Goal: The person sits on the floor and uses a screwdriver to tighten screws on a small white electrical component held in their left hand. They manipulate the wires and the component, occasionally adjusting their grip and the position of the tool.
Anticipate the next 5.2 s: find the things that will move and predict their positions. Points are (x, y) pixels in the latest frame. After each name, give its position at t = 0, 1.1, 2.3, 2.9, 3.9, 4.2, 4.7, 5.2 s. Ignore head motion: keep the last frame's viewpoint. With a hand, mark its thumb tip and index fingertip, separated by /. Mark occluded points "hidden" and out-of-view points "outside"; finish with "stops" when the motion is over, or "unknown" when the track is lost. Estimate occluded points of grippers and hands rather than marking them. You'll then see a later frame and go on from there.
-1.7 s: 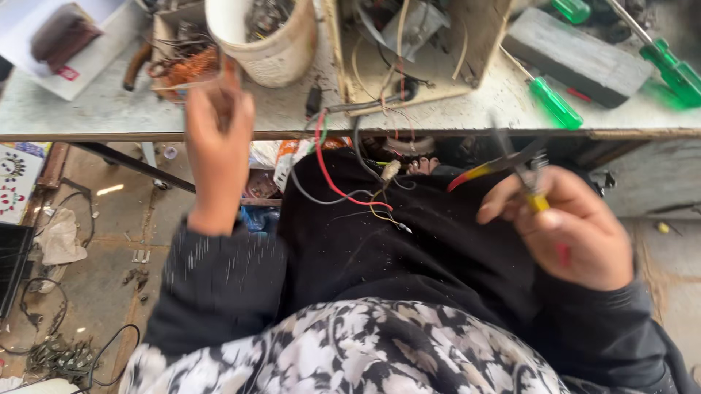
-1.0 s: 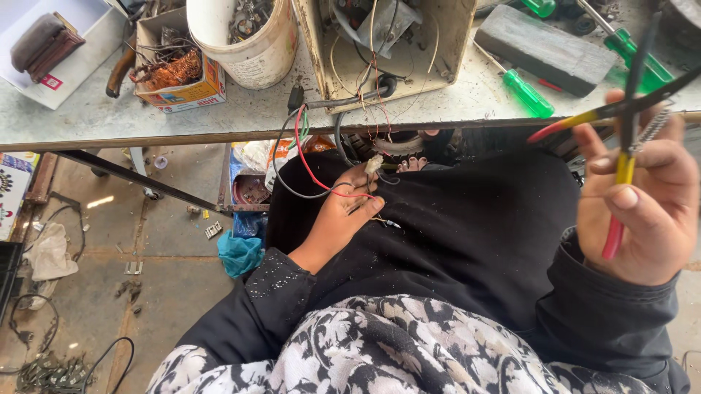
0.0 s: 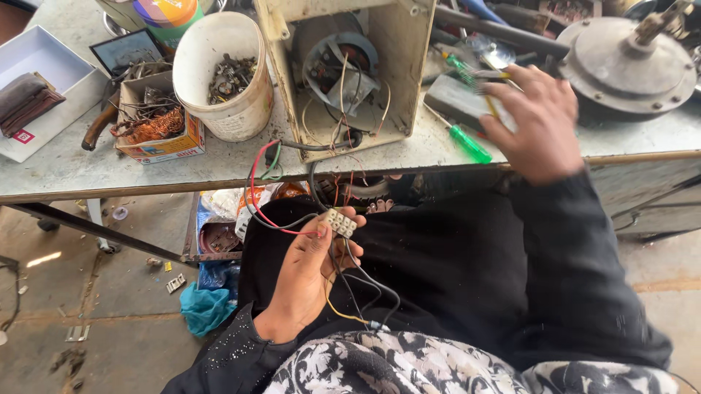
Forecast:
red and yellow handled pliers: (498, 88) (460, 101) stops
small green-handled screwdriver: (457, 134) (387, 269) (383, 264) (368, 258) (359, 257) (367, 255) (358, 258) (359, 260)
white terminal block with thin wires: (340, 223) (284, 265) (312, 248) (314, 239) (321, 241) (329, 237) stops
left hand: (323, 227)/(349, 213) (291, 229)/(340, 229) (307, 229)/(343, 220) (300, 225)/(335, 218) (302, 226)/(335, 225) (305, 218)/(346, 217) (309, 221)/(348, 214) (314, 230)/(340, 211)
right hand: (482, 116)/(489, 84) (385, 291)/(371, 266) (388, 287)/(378, 255) (372, 276)/(370, 245) (377, 278)/(356, 246) (382, 280)/(372, 246) (371, 279)/(359, 246) (379, 280)/(363, 245)

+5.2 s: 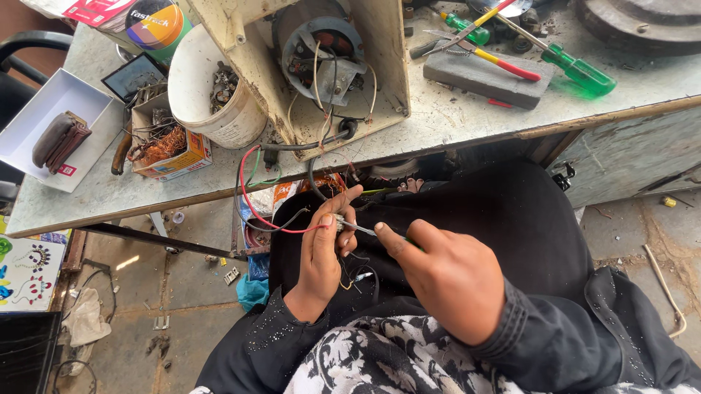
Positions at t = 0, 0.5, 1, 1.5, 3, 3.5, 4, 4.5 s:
small green-handled screwdriver: (390, 238) (393, 237) (389, 243) (387, 243) (384, 236) (395, 241) (394, 241) (396, 255)
white terminal block with thin wires: (336, 223) (335, 224) (333, 223) (330, 223) (331, 229) (336, 229) (338, 231) (344, 236)
left hand: (328, 214)/(355, 190) (325, 211)/(357, 192) (320, 208)/(361, 194) (317, 214)/(347, 190) (326, 222)/(350, 200) (327, 224)/(349, 198) (328, 223)/(350, 198) (333, 230)/(357, 210)
right hand: (400, 260)/(378, 225) (400, 258)/(373, 224) (390, 264)/(373, 231) (387, 250)/(373, 231) (397, 265)/(370, 234) (396, 258)/(412, 242) (398, 257)/(399, 228) (400, 269)/(392, 242)

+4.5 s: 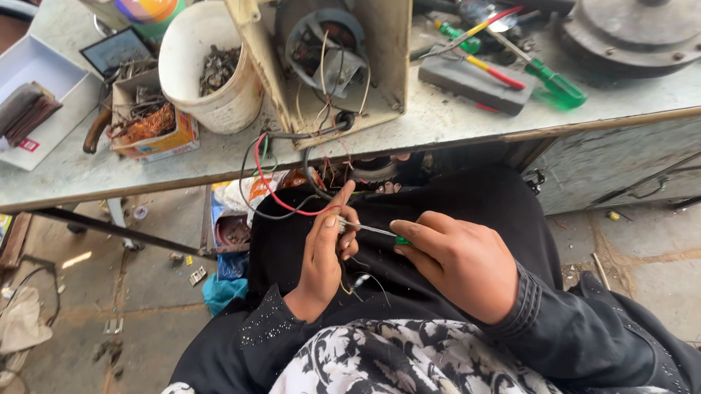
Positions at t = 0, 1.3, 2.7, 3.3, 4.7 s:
small green-handled screwdriver: (396, 238) (396, 246) (391, 253) (388, 247) (383, 238)
right hand: (400, 251)/(393, 225) (399, 257)/(394, 237) (392, 272)/(387, 238) (399, 275)/(376, 234) (392, 260)/(371, 227)

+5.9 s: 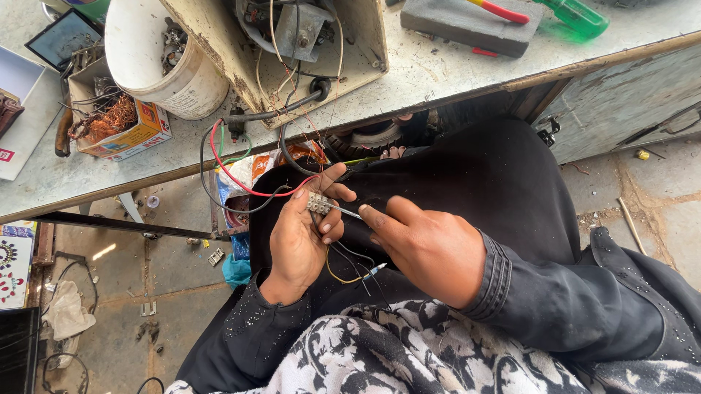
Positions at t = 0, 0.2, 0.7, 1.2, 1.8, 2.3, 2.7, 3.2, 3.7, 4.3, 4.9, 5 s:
right hand: (377, 245)/(362, 210) (374, 245)/(360, 213) (372, 246)/(364, 213) (374, 246)/(364, 213) (385, 245)/(360, 206) (382, 248)/(356, 200) (396, 246)/(367, 202) (372, 245)/(377, 227) (374, 242)/(369, 219) (383, 238)/(364, 199) (389, 243)/(357, 200) (385, 241)/(353, 200)

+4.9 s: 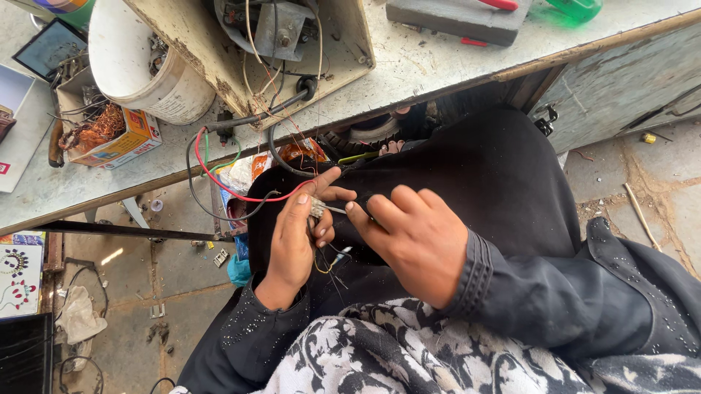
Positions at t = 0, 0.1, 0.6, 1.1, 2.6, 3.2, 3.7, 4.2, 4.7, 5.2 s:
small green-handled screwdriver: (367, 217) (368, 216) (362, 217) (372, 228) (372, 227) (369, 221) (380, 225) (378, 225) (369, 230) (370, 227)
right hand: (385, 244)/(351, 200) (381, 243)/(346, 201) (378, 253)/(346, 208) (377, 258)/(354, 215) (380, 250)/(358, 206) (385, 254)/(354, 208) (380, 243)/(365, 210) (384, 245)/(375, 216) (378, 247)/(365, 222) (385, 248)/(358, 219)

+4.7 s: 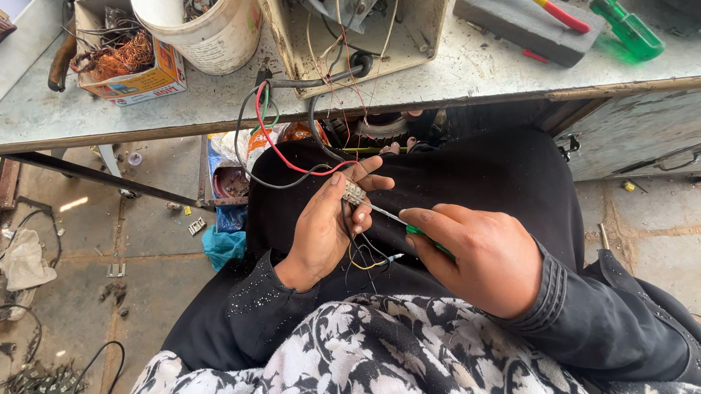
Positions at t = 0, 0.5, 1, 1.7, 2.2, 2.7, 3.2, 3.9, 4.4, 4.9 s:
small green-handled screwdriver: (407, 225) (407, 223) (400, 223) (409, 215) (412, 220) (411, 217) (409, 217) (414, 203) (362, 166) (358, 139)
white terminal block with thin wires: (353, 193) (354, 193) (346, 188) (353, 186) (357, 188) (360, 188) (355, 190) (338, 210) (350, 209) (334, 191)
left hand: (338, 170)/(376, 160) (342, 177)/(370, 156) (331, 170)/(364, 151) (338, 169)/(368, 150) (340, 167)/(376, 152) (346, 174)/(373, 152) (341, 173)/(367, 152) (327, 193)/(362, 174) (338, 197)/(362, 168) (324, 175)/(349, 151)
right hand: (413, 244)/(404, 217) (417, 246)/(396, 213) (398, 240)/(395, 212) (406, 229)/(408, 205) (412, 234)/(409, 211) (415, 233)/(407, 207) (419, 242)/(398, 196) (417, 215)/(411, 195) (354, 172)/(342, 177) (348, 145)/(339, 152)

